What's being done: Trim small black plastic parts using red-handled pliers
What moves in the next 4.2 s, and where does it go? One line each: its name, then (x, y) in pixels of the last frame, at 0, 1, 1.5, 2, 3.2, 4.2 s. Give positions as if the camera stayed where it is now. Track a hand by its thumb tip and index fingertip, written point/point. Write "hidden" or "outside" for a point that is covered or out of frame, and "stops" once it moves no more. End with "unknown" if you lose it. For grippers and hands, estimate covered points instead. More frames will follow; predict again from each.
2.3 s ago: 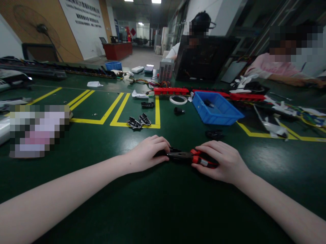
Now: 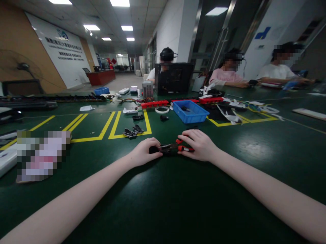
right hand: (180, 151)/(178, 138) (179, 152)/(178, 144) (177, 151)/(177, 145) (177, 153)/(179, 144) (182, 147)/(179, 140) (182, 147)/(178, 141)

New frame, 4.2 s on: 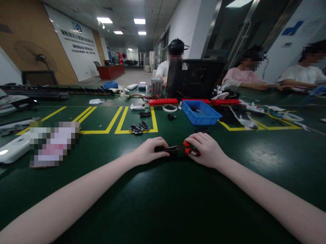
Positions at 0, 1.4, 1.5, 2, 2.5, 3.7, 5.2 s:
right hand: (189, 149)/(185, 142) (190, 152)/(184, 147) (190, 153)/(185, 147) (189, 153)/(184, 144) (186, 154)/(185, 142) stops

